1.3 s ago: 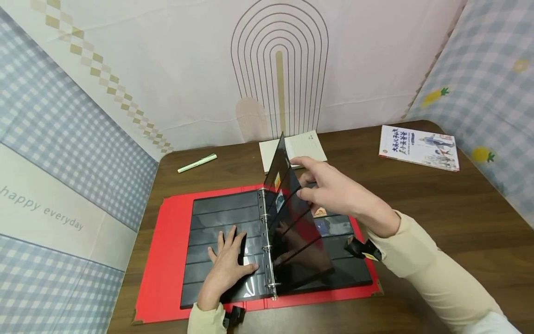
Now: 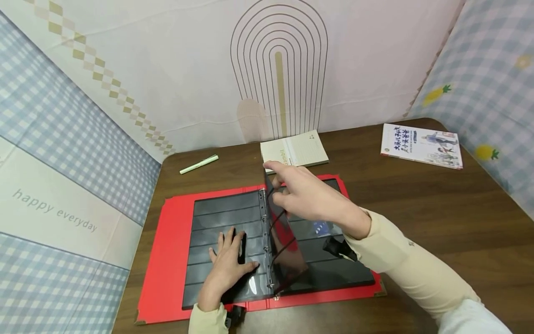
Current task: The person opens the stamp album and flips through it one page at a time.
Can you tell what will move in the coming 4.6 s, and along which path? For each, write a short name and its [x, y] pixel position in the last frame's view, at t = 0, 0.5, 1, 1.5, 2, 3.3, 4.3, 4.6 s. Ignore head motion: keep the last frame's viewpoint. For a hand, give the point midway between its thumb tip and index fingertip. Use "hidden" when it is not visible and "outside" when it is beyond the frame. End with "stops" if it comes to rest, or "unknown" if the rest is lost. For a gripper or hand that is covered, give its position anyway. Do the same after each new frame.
black album page with orange and teal stamps: [282, 236] [278, 236] [276, 237] [264, 233] [249, 231] [225, 237] [223, 243] [225, 245]
left hand: [253, 246] [254, 218] [267, 199] [257, 206] [238, 210] [180, 221] [186, 239] [188, 244]
right hand: [272, 179] [269, 183] [263, 185] [262, 187] [289, 188] [319, 183] [321, 188] [323, 189]

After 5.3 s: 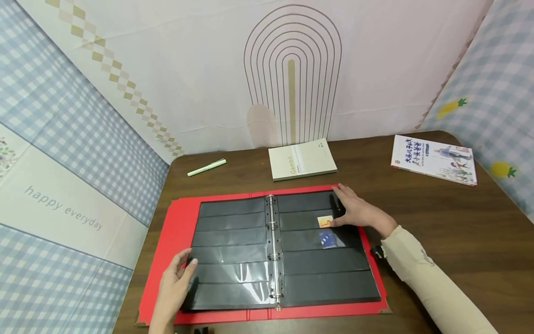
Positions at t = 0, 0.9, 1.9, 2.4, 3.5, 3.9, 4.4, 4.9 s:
left hand: [196, 252] [201, 256] [227, 266] [230, 269] unknown

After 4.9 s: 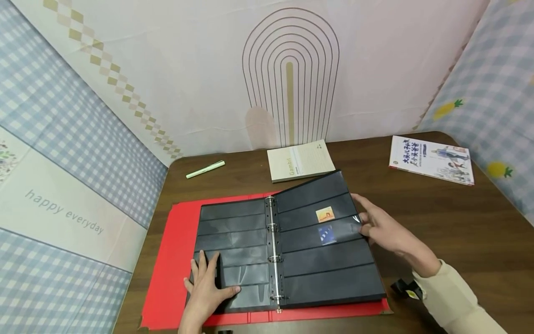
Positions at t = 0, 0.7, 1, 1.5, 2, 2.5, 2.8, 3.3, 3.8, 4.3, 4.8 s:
black album page with orange and dark blue stamps: [324, 242] [321, 239] [320, 237] [317, 235] [311, 233] [303, 232] [298, 231] [290, 233] [284, 235] [279, 237] [268, 236]
right hand: [356, 209] [349, 204] [346, 200] [339, 194] [329, 190] [314, 184] [304, 183] [295, 183] [284, 186] [277, 190] [268, 195]

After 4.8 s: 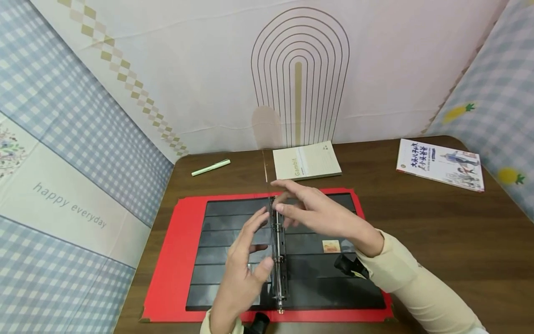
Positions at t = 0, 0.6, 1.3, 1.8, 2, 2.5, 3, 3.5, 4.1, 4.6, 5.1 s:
black album page with orange and dark blue stamps: [275, 237] [257, 239] [243, 243] [237, 246] [236, 247] [232, 250] [233, 252] [235, 252] stops
left hand: [272, 232] [246, 241] [217, 244] [213, 247] [208, 247] [197, 249] [195, 251] [201, 257] [210, 266] [216, 276] [217, 276]
right hand: [275, 195] [286, 203] [305, 207] [317, 203] [324, 199] [332, 199] [334, 199] [336, 200] [337, 201] [339, 208] [340, 210]

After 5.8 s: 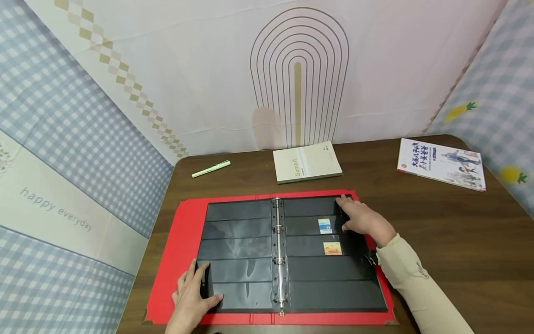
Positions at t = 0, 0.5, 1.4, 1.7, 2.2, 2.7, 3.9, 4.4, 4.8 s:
black album page with light blue and orange stamps: [331, 252] [331, 253] [330, 252] [331, 251] [330, 251] [330, 250] [331, 246] [328, 240] [325, 237]
right hand: [341, 213] [340, 214] [344, 210] [343, 209] [347, 208] [358, 210] [363, 219] [358, 210] [355, 204]

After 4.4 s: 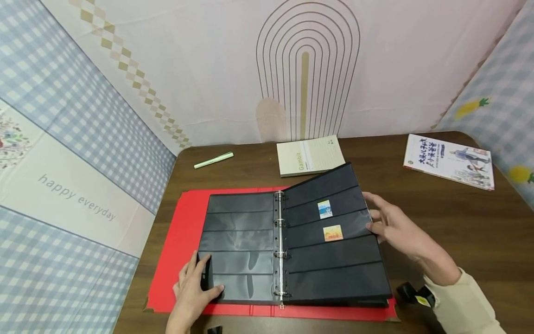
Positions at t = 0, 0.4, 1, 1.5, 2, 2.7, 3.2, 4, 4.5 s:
black album page with light blue and orange stamps: [331, 238] [329, 235] [327, 231] [322, 230] [316, 228] [306, 228] [303, 228] [295, 229] [286, 228]
right hand: [362, 207] [360, 201] [355, 195] [348, 192] [339, 189] [320, 187] [315, 186] [300, 187] [290, 187]

